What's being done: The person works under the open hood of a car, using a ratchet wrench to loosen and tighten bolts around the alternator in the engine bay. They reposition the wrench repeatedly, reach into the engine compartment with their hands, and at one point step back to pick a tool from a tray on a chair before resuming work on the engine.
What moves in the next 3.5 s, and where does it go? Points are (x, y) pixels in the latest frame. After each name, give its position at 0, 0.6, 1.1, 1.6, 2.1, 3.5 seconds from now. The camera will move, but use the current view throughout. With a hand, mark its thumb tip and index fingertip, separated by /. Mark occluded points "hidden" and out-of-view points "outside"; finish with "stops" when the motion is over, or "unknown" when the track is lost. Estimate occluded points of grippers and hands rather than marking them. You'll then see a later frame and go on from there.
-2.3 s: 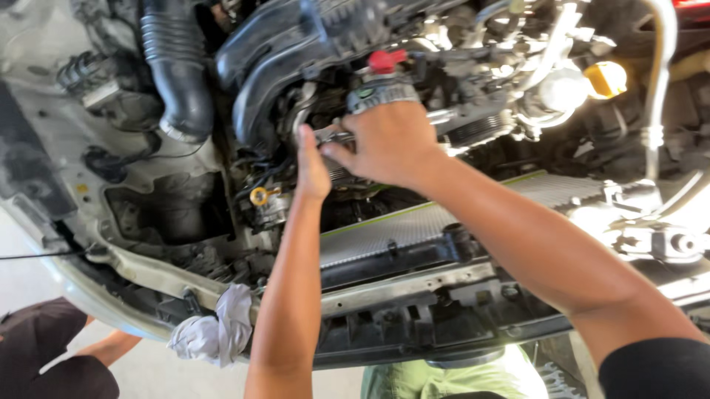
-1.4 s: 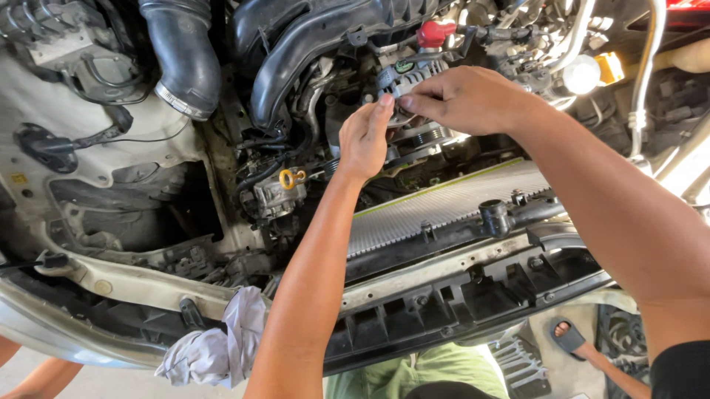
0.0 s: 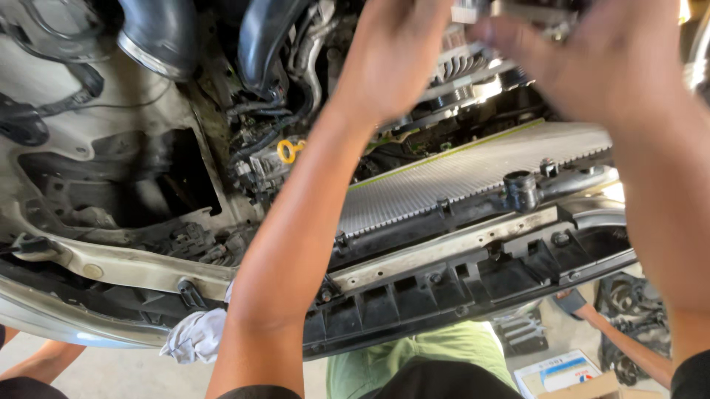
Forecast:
chrome ratchet wrench: (505, 13) (452, 279) (470, 225) (488, 103) (467, 142) (478, 84)
left hand: outside/(425, 35) (436, 266)/(413, 278) (454, 212)/(422, 228) (421, 38)/(409, 79) (419, 74)/(416, 101) (406, 63)/(413, 88)
right hand: (482, 54)/(500, 27) (444, 298)/(458, 296) (471, 262)/(462, 240) (529, 127)/(531, 109) (492, 169)/(493, 149) (514, 49)/(534, 75)

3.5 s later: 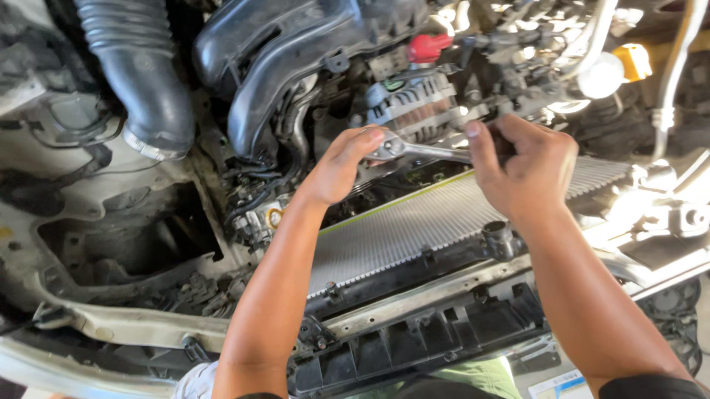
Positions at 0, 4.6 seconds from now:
chrome ratchet wrench: (446, 153) (402, 63)
left hand: (378, 136)/(389, 153) (359, 99)/(371, 134)
right hand: (474, 125)/(496, 145) (417, 10)/(446, 19)

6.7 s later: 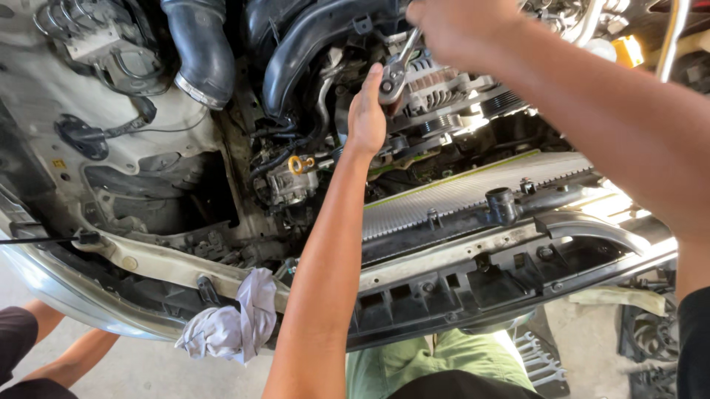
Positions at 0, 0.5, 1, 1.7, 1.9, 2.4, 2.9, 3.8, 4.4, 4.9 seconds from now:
chrome ratchet wrench: (410, 44) (442, 124) (444, 92) (420, 50) (449, 111) (436, 142) (410, 71) (439, 108) (451, 139) (460, 170)
left hand: (375, 68)/(404, 84) (372, 69)/(393, 110) (383, 63)/(399, 109) (382, 71)/(401, 107) (389, 72)/(403, 110) (378, 78)/(403, 94) (376, 86)/(397, 119) (384, 71)/(381, 115) (394, 95)/(385, 137) (407, 141)/(396, 163)
right hand: (443, 57)/(439, 42) (438, 138)/(466, 148) (453, 116)/(475, 115) (439, 55)/(429, 41) (443, 123)/(460, 123) (417, 133)/(424, 144) (408, 70)/(418, 55) (444, 117)/(446, 127) (453, 148)/(441, 132) (465, 184)/(443, 155)

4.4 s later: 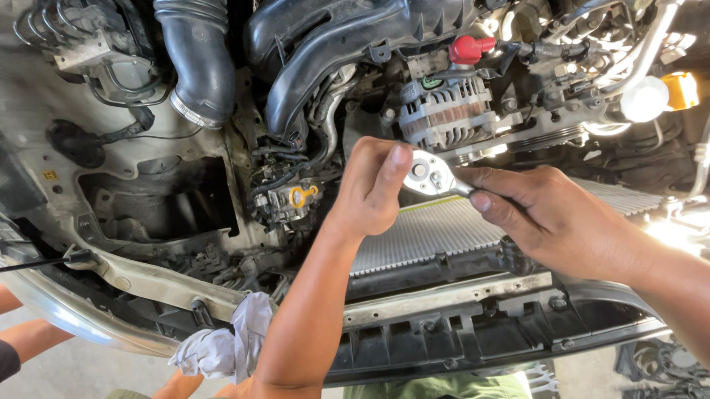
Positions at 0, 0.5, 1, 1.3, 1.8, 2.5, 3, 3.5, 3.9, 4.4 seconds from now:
chrome ratchet wrench: (468, 192) (476, 237) (551, 374) outside outside outside outside outside outside outside
left hand: (407, 148)/(395, 180) (418, 223)/(404, 219) (466, 375)/(479, 337) outside outside outside outside outside outside outside
right hand: (470, 201)/(457, 174) (479, 247)/(457, 206) (557, 373)/(507, 316) outside outside unknown

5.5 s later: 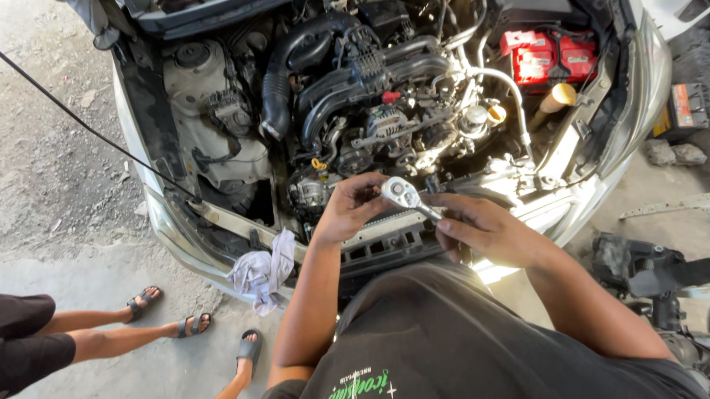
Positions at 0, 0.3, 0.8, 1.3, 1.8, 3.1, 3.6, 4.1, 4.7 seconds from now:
chrome ratchet wrench: (428, 212) (428, 214) (422, 241) (413, 252) (424, 275) (689, 333) outside outside outside
left hand: (389, 200)/(392, 184) (386, 202)/(389, 185) (392, 239)/(398, 237) (380, 240)/(388, 240) (391, 263)/(396, 264) (639, 307)/(623, 310) outside/(702, 306) outside outside
right hand: (440, 223)/(417, 200) (437, 225)/(416, 203) (424, 247)/(418, 236) (410, 259)/(406, 244) (442, 284)/(442, 277) outside outside outside outside

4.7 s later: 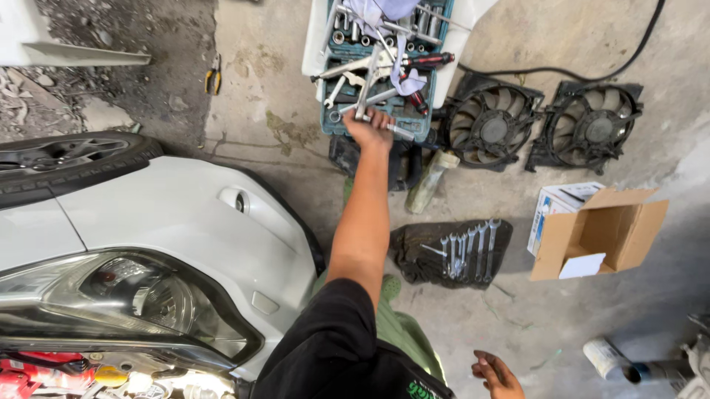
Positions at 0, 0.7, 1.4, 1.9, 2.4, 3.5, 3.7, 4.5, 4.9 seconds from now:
chrome ratchet wrench: (386, 126) (381, 104) (381, 104) hidden hidden hidden hidden hidden hidden
slim box-end wrench: (330, 30) (329, 25) (296, 46) (316, 366) outside outside outside outside outside
left hand: (346, 96)/(366, 106) (344, 51)/(330, 58) (294, 58)/(302, 54) (319, 322)/(325, 317) outside outside outside outside outside
right hand: (480, 352)/(475, 348) (471, 329)/(467, 325) (465, 317)/(462, 311) (462, 317)/(461, 311) (444, 373)/(457, 376) outside outside outside outside

